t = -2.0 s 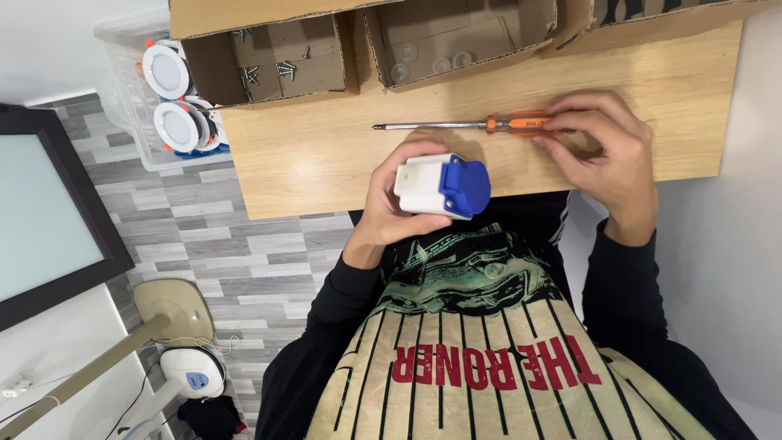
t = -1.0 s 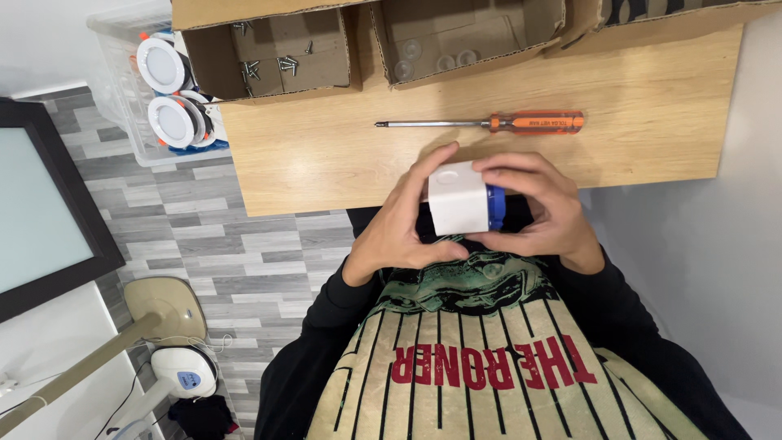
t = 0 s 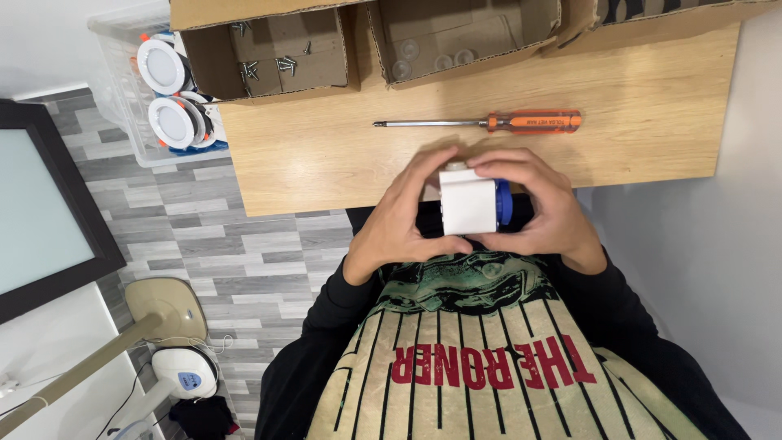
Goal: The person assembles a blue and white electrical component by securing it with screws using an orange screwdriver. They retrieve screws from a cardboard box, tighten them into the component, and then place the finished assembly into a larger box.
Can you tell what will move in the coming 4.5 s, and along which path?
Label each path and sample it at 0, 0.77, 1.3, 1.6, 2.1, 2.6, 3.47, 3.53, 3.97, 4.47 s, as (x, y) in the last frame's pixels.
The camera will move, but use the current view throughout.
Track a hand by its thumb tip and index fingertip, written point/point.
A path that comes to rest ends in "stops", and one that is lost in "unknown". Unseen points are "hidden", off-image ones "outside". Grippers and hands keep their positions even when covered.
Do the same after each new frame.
white socket housing with blue cap: (474, 202) (475, 193) (472, 194) (473, 188) (463, 195) (390, 184) (200, 134) (207, 126) hidden hidden
left hand: (476, 256)/(460, 147) (468, 221)/(471, 178) (476, 231)/(464, 165) (474, 225)/(469, 182) (465, 227)/(455, 149) (392, 207)/(380, 144) (169, 136)/(180, 124) (179, 133)/(192, 121) (131, 77)/(140, 65) outside
right hand: (465, 234)/(477, 164) (482, 222)/(481, 151) (477, 234)/(487, 143) (480, 213)/(480, 150) (466, 227)/(471, 166) (451, 223)/(448, 157) (431, 201)/(425, 178) (432, 200)/(427, 177) (435, 204)/(431, 182) (446, 196)/(439, 172)

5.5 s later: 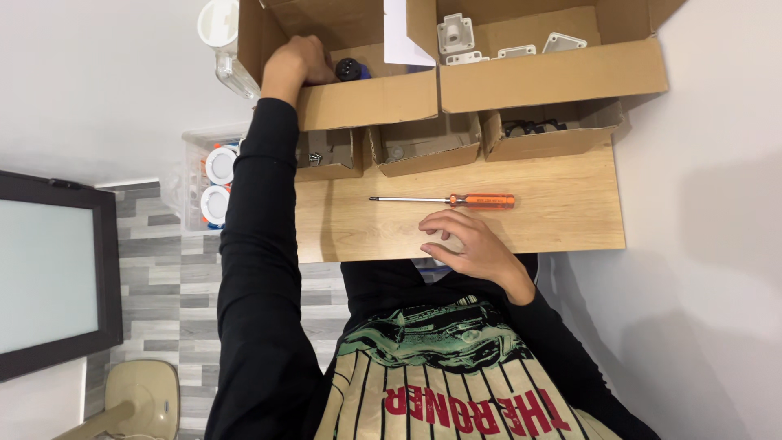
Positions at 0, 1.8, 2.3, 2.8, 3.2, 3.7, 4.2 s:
black rubber gasket: hidden hidden hidden hidden (511, 209) (437, 230) (431, 226)
left hand: (336, 82)/(331, 74) (446, 244)/(424, 226) (448, 263)/(431, 217) (447, 261)/(429, 224) (429, 250)/(414, 220) (423, 241)/(426, 242) (422, 238)/(426, 236)

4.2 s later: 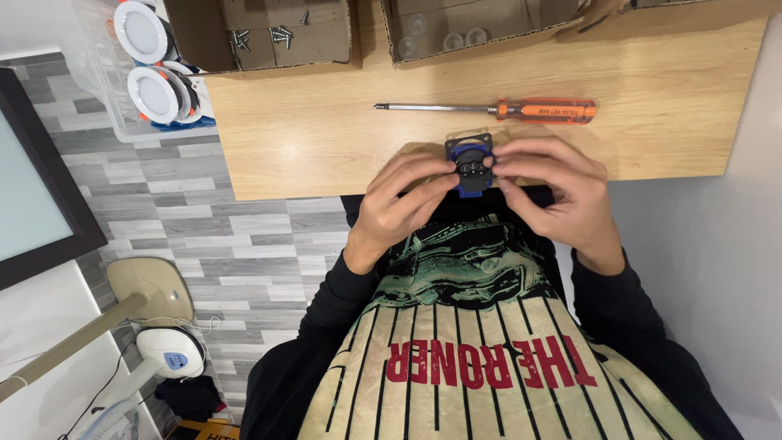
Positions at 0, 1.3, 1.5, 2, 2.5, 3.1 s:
left hand: (456, 177)/(464, 179) (458, 179)/(465, 177) (459, 179)/(466, 177) (453, 184)/(459, 183) (453, 188)/(460, 190) (475, 199)/(463, 169)
right hand: (495, 177)/(494, 167) (487, 174)/(487, 172) (487, 175)/(487, 175) (486, 181)/(489, 183) stops

